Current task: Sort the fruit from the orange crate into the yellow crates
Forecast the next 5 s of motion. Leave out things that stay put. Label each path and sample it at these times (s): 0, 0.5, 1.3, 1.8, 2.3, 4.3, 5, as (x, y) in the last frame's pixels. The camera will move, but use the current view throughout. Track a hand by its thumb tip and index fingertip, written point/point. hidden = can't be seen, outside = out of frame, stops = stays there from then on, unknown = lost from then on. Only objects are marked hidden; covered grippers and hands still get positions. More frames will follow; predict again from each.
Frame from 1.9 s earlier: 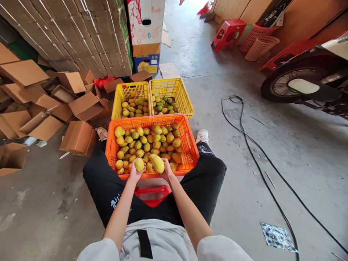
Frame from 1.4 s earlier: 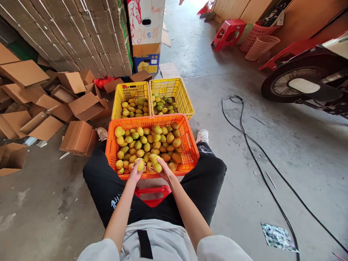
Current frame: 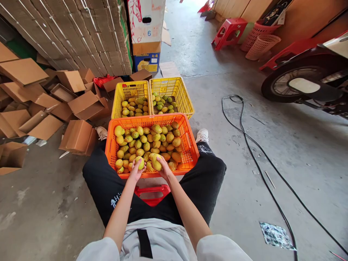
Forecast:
large yellow oval fruit: (157, 164) (159, 161) (160, 161) (159, 162) (160, 162) (163, 159) (162, 160)
left hand: (142, 158)/(139, 158) (138, 157)/(142, 158) (137, 156)/(141, 158) (137, 156)/(140, 158) (135, 158)/(142, 157) (141, 155)/(142, 155) (149, 158)/(144, 158)
right hand: (156, 157)/(157, 155) (162, 155)/(158, 155) (162, 153)/(159, 155) (159, 156)/(159, 155) (162, 156)/(158, 155) stops

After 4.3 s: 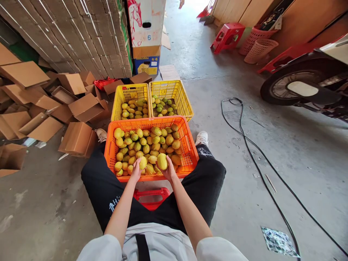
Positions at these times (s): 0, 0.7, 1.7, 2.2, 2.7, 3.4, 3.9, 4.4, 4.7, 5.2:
left hand: (141, 158)/(141, 158) (148, 161)/(144, 161) (147, 160)/(143, 160) (141, 156)/(141, 158) (135, 158)/(139, 157) (146, 158)/(143, 159) (147, 158)/(144, 161) (140, 157)/(141, 160) stops
right hand: (165, 155)/(162, 156) (163, 157)/(160, 158) (161, 158)/(161, 156) (160, 159)/(159, 159) (165, 156)/(161, 158) (160, 157)/(159, 158) (158, 158)/(157, 157) (162, 157)/(159, 158) (163, 157)/(160, 159) (160, 156)/(159, 158)

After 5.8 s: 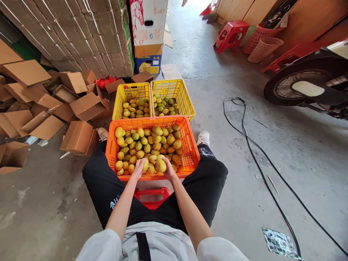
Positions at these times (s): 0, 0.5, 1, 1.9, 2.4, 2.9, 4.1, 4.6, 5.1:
left hand: (147, 158)/(145, 160) (140, 157)/(146, 159) (146, 157)/(142, 159) (138, 156)/(142, 158) (141, 156)/(144, 159) (144, 156)/(144, 159) unknown

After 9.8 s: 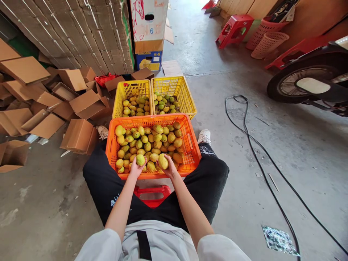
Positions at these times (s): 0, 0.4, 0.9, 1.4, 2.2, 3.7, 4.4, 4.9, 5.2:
left hand: (136, 156)/(141, 154) (138, 156)/(142, 154) (140, 154)/(142, 156) (143, 157)/(141, 158) (137, 156)/(140, 157) (143, 157)/(144, 158) stops

